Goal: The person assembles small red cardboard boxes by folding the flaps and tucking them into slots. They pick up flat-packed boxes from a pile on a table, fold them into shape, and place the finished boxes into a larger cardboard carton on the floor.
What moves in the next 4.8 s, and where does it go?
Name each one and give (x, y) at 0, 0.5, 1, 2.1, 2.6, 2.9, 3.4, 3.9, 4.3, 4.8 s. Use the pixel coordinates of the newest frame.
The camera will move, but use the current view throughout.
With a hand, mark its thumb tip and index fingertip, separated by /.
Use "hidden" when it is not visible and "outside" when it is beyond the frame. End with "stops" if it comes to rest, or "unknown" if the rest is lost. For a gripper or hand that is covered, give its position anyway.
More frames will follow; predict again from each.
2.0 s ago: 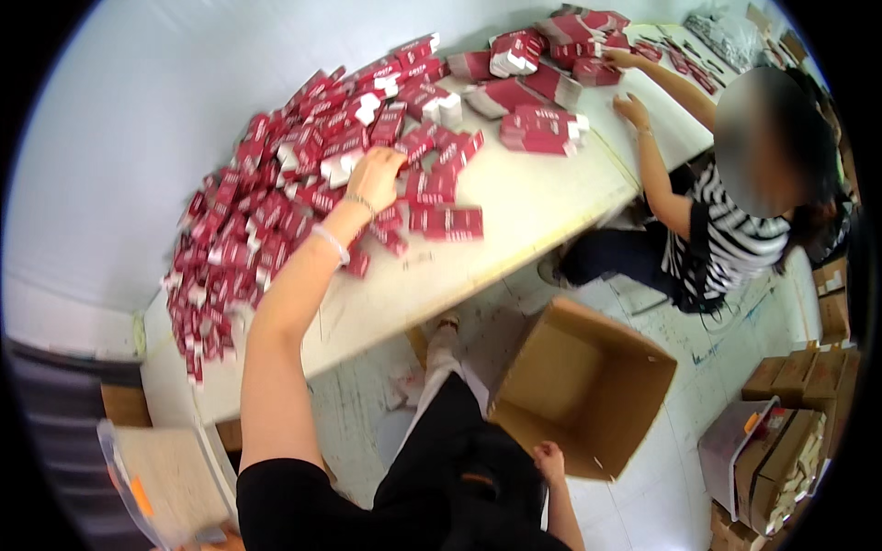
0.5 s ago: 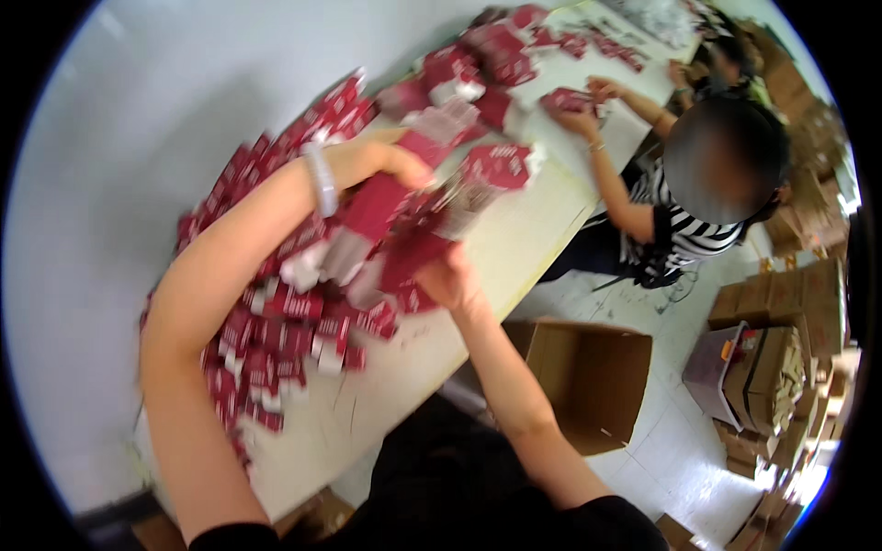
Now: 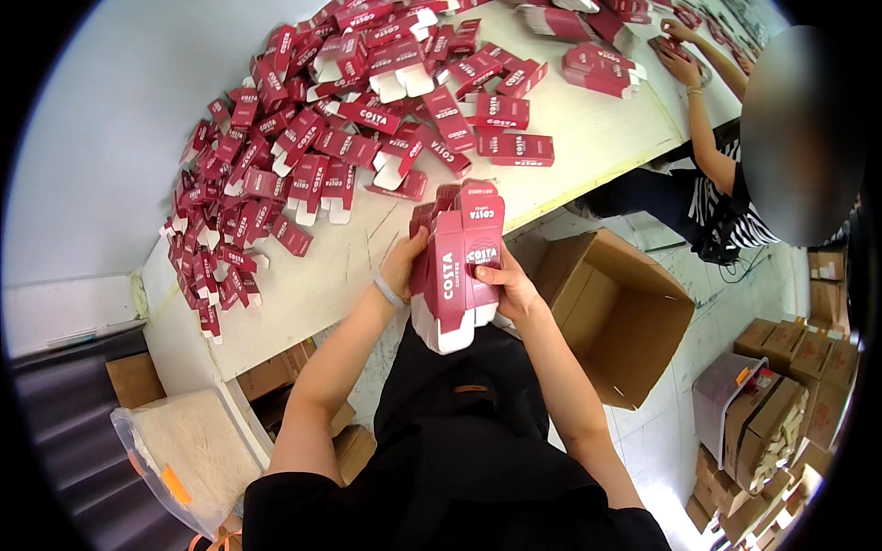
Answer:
stack of flat red boxes: (456, 264) (427, 299) (461, 329) (419, 379) (435, 362) (515, 345) (459, 339) (434, 328) (426, 341) (424, 364)
large open cardboard carton: (609, 314) (609, 314) (609, 314) (609, 314) (609, 314) (609, 314) (609, 314) (609, 314) (566, 326) (538, 349)
thin rubber band: hidden hidden hidden (408, 367) (383, 355) hidden hidden hidden hidden hidden
left hand: (426, 226)/(448, 233) (403, 310)/(426, 315) (454, 328)/(462, 332) (399, 337)/(401, 335) (373, 344)/(376, 342) (404, 323)/(400, 322) (412, 334)/(450, 299) (427, 327)/(447, 307) (416, 345)/(449, 310) (424, 349)/(454, 356)
right hand: (475, 271)/(471, 230) (469, 344)/(450, 298) (481, 366)/(479, 320) (441, 398)/(452, 361) (455, 380)/(469, 352) (535, 370)/(549, 350) (468, 352)/(485, 324) (530, 340)/(554, 341) (496, 314)/(496, 315) (491, 314)/(498, 309)

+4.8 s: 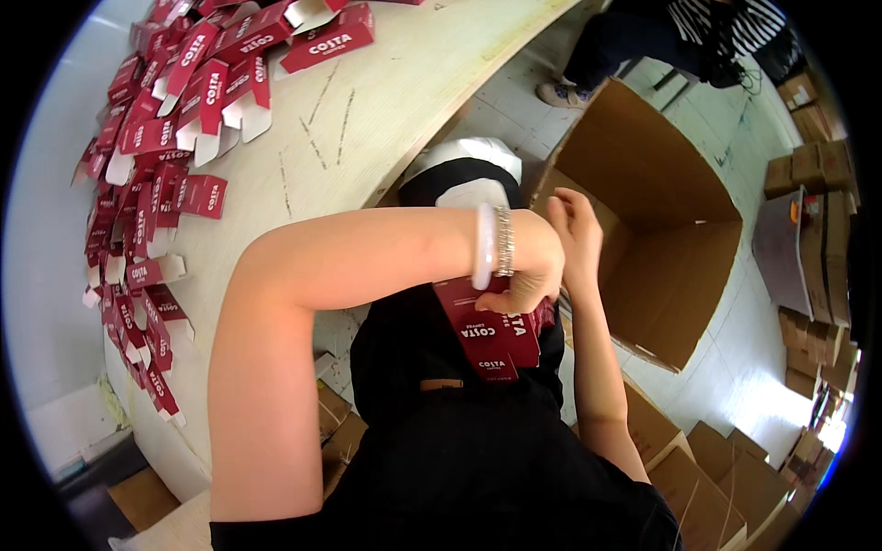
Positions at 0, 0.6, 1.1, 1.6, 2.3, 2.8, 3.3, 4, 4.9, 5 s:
stack of flat red boxes: (493, 317) (492, 263) (508, 205) (490, 271) (492, 255) (490, 263) (507, 245) stops
large open cardboard carton: (641, 227) (645, 208) stops
small red Costa box: hidden hidden hidden hidden (480, 308) (496, 317) (540, 298) (486, 267) (469, 260) (467, 256)
left hand: (477, 295)/(528, 296) (487, 281)/(452, 226) (512, 230)/(453, 144) (487, 311)/(438, 216) (497, 312)/(456, 223) (450, 290)/(439, 223) (438, 307)/(449, 185) (490, 286)/(466, 172) (492, 298)/(482, 209) (494, 294)/(458, 195)
right hand: (553, 200)/(556, 194) (505, 260)/(531, 227) (522, 204)/(536, 177) (504, 300)/(525, 247) (475, 271)/(500, 257) (470, 293)/(523, 293) (505, 236)/(573, 225) (482, 260)/(510, 230) (500, 247)/(487, 200) (498, 243)/(488, 197)

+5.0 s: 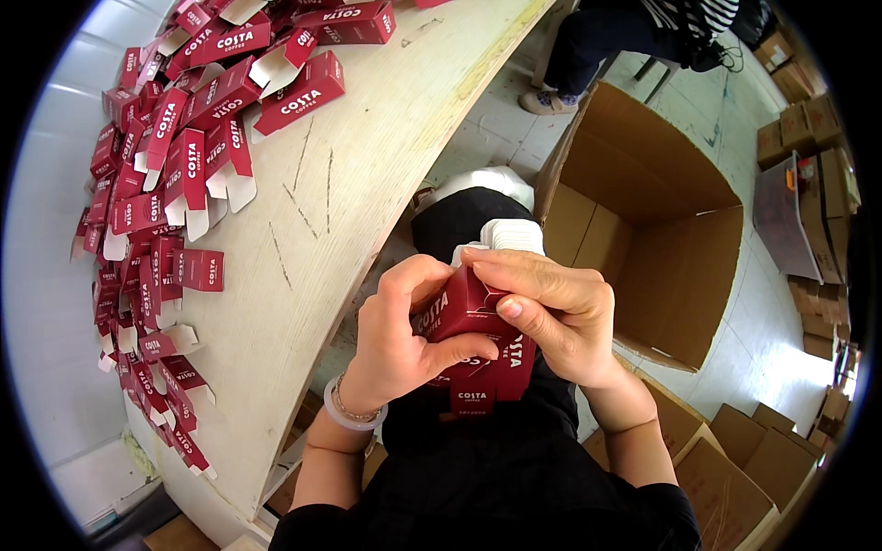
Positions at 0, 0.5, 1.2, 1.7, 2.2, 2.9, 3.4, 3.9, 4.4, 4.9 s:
small red Costa box: (464, 320) (522, 305) (583, 233) stops
small red Costa box: hidden hidden (488, 357) (486, 392) (497, 342) (480, 337) (469, 331) (586, 251) (562, 204) (562, 204)
left hand: (494, 355)/(447, 265) (420, 303)/(416, 241) (451, 347)/(434, 325) (500, 468)/(529, 337) (501, 399)/(484, 295) (497, 383)/(480, 310) (494, 382)/(461, 291) (453, 323)/(400, 232) (460, 343)/(447, 325) (502, 395)/(481, 278)
right hand: (492, 311)/(477, 268) (584, 266)/(568, 195) (458, 318)/(488, 304) (419, 405)/(498, 347) (509, 370)/(546, 311) (513, 341)/(488, 291) (502, 333)/(491, 290) (675, 213)/(651, 173) (482, 334)/(515, 326) (478, 357)/(508, 315)

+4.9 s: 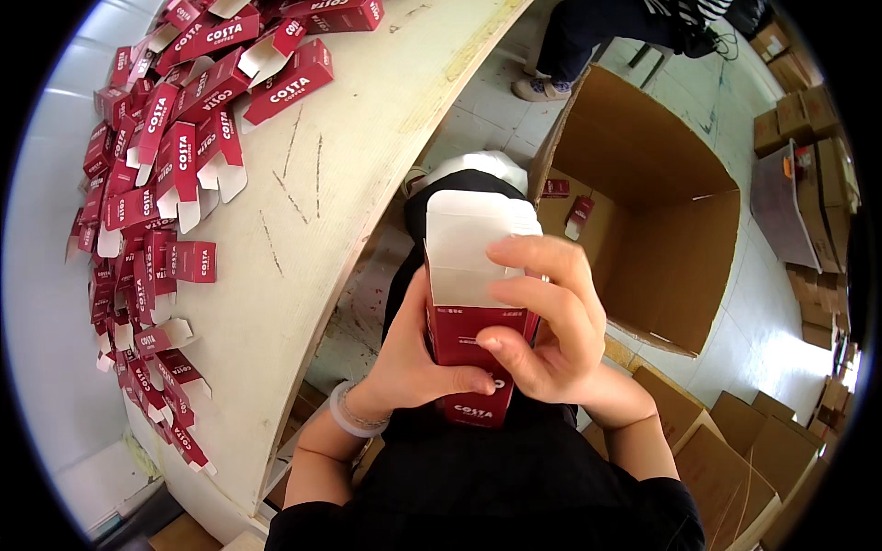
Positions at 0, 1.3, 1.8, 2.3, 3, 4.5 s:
small red Costa box: (477, 324) (456, 305) (604, 201) (548, 206) stops
small red Costa box: hidden hidden hidden (475, 341) (454, 310) (467, 312)
left hand: (495, 379)/(471, 259) (488, 345)/(445, 259) (445, 297)/(417, 252) (434, 318)/(433, 304) (482, 376)/(411, 242) (493, 365)/(443, 256)
right hand: (467, 338)/(496, 292) (491, 333)/(468, 294) (678, 194)/(693, 173) (464, 307)/(495, 295) (487, 352)/(506, 283) (489, 323)/(473, 288)

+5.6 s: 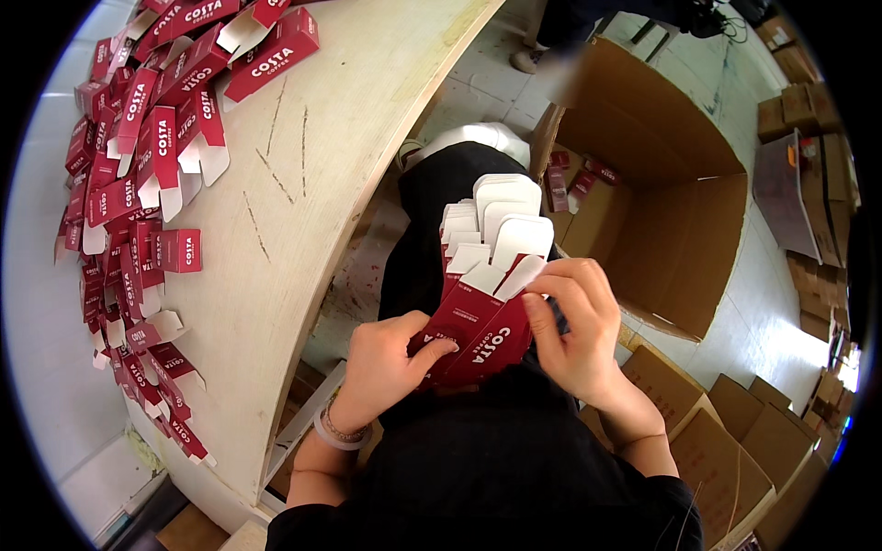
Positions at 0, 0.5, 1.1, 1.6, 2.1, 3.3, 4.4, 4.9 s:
small red Costa box: (478, 324) (492, 316) (477, 325) (472, 331) (462, 319) (593, 209) stops
small red Costa box: hidden hidden hidden hidden hidden (480, 320) (461, 326) (467, 321)
left hand: (454, 345)/(430, 334) (490, 400)/(493, 299) (481, 387)/(482, 287) (491, 369)/(471, 303) (494, 363)/(433, 263) (504, 438)/(520, 275) (476, 372)/(437, 287) (494, 359)/(439, 261)
right hand: (527, 296)/(538, 287) (464, 312)/(538, 272) (464, 375)/(479, 320) (533, 296)/(482, 277) (495, 323)/(472, 282) (433, 400)/(502, 326) (493, 333)/(476, 295) (490, 338)/(469, 286)

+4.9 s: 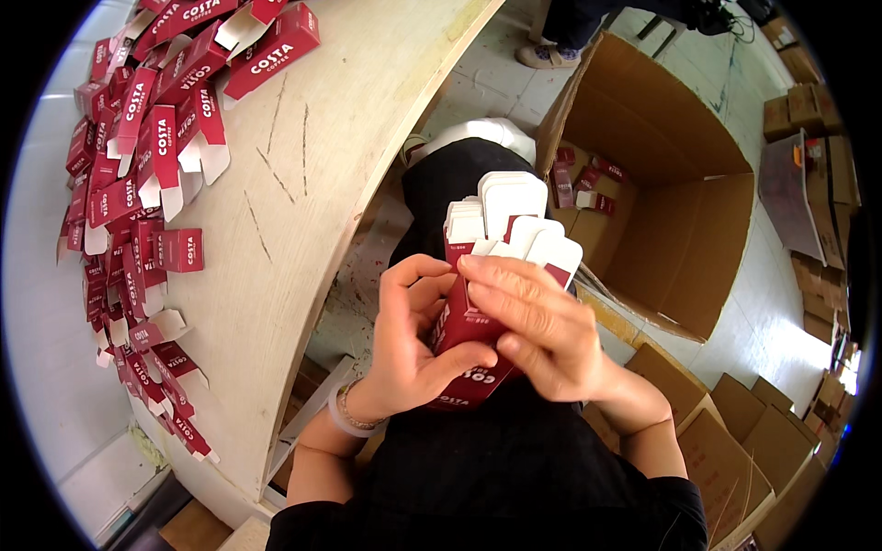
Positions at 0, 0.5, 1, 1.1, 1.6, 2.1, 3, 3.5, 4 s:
stack of flat red boxes: (502, 248) (502, 248) (502, 248) (502, 248) (502, 248) (502, 248) (502, 248) (502, 248) (445, 236)
small red Costa box: (469, 324) (549, 379) (623, 167) (623, 167) hidden hidden hidden hidden hidden
small red Costa box: hidden hidden (503, 320) (499, 324) (516, 333) (477, 339) (456, 318) (481, 297) (465, 306)
flat red Costa box: hidden hidden hidden hidden hidden (583, 315) (575, 314) (594, 298) (347, 122)
left hand: (496, 362)/(441, 261) (495, 335)/(471, 257) (456, 308)/(454, 289) (453, 311)/(455, 295) (486, 355)/(468, 331) (490, 375)/(485, 336) (455, 324)/(454, 312) (469, 311)/(470, 289) (465, 314)/(470, 283)
right hand: (492, 341)/(471, 289) (555, 340)/(538, 303) (559, 284)/(574, 253) (518, 291)/(537, 265) (549, 318)/(570, 291) (470, 286)/(494, 283) (530, 296)/(532, 300) (640, 224)/(632, 243) (476, 240)/(482, 215)

